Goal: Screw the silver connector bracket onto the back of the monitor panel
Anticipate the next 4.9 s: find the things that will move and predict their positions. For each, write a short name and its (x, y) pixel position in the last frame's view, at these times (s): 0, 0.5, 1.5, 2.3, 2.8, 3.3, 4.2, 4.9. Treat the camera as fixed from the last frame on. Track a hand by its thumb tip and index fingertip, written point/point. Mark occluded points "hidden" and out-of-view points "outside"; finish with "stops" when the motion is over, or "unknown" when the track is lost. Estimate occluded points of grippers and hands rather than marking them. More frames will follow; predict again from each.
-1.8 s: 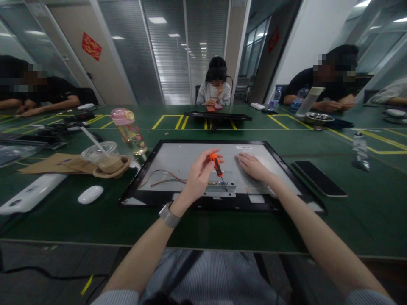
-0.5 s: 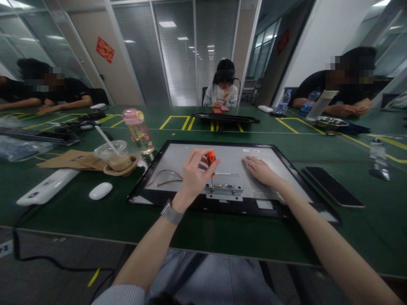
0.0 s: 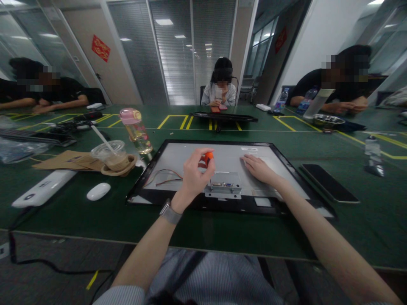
orange and black screwdriver: (209, 165) (211, 168) (209, 169) (209, 166) (209, 167) (205, 168) (211, 167) (221, 172)
left hand: (212, 160)/(214, 152) (212, 155)/(217, 152) (211, 155)/(214, 154) (208, 152)/(215, 146) (204, 153)/(215, 150) (210, 154)/(210, 155) (208, 154)/(216, 148) (224, 164)/(217, 156)

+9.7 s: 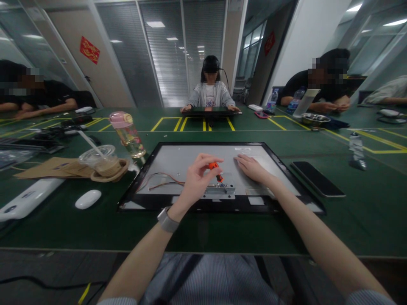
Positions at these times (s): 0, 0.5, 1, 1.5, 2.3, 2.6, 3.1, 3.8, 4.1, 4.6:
left hand: (221, 168)/(224, 162) (222, 169)/(225, 160) (216, 165)/(222, 155) (216, 163)/(224, 154) (216, 164)/(226, 156) (219, 166)/(222, 159) (216, 165)/(221, 154) (221, 168)/(222, 158) (215, 164)/(224, 154) (218, 166)/(220, 160)

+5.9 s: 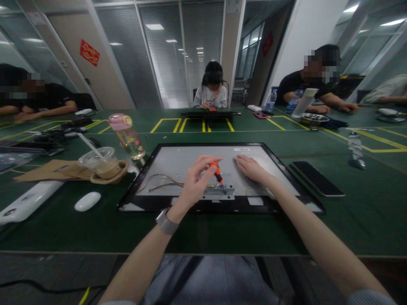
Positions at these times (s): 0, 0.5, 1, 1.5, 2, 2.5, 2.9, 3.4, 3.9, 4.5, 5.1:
orange and black screwdriver: (218, 176) (215, 175) (214, 174) (214, 174) (214, 172) (213, 174) (212, 171) (213, 173) (209, 177) (207, 175) (209, 171)
left hand: (215, 167)/(222, 161) (219, 170)/(217, 163) (217, 168)/(217, 162) (215, 168)/(218, 156) (211, 168)/(217, 152) (213, 168)/(214, 161) (209, 168)/(214, 157) (211, 166)/(217, 157) (210, 170)/(207, 172) (204, 170)/(207, 168) (210, 167)/(210, 156)

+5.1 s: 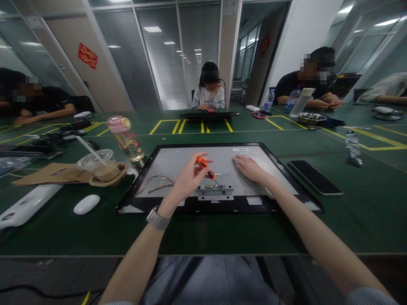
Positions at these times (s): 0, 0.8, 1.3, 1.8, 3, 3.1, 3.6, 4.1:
orange and black screwdriver: (208, 172) (197, 170) (201, 172) (201, 171) (203, 171) (204, 172) (198, 170) (199, 172)
left hand: (209, 168)/(208, 157) (203, 163)/(199, 152) (207, 165)/(204, 155) (208, 165)/(205, 155) (203, 160)/(213, 158) (208, 162)/(213, 157) (196, 155)/(206, 157) (195, 156)/(207, 153)

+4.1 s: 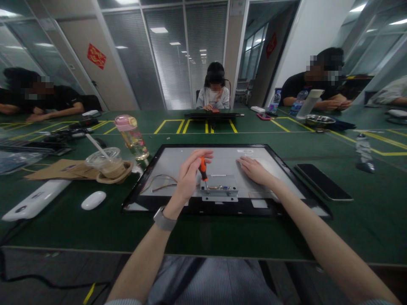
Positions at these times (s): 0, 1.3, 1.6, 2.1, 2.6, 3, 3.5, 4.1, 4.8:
left hand: (200, 156)/(212, 153) (205, 158)/(213, 157) (212, 162)/(213, 159) (205, 159)/(214, 153) (205, 158)/(216, 155) (215, 167)/(214, 164) (210, 161)/(216, 155) (205, 159)/(214, 153) (213, 165)/(217, 159)

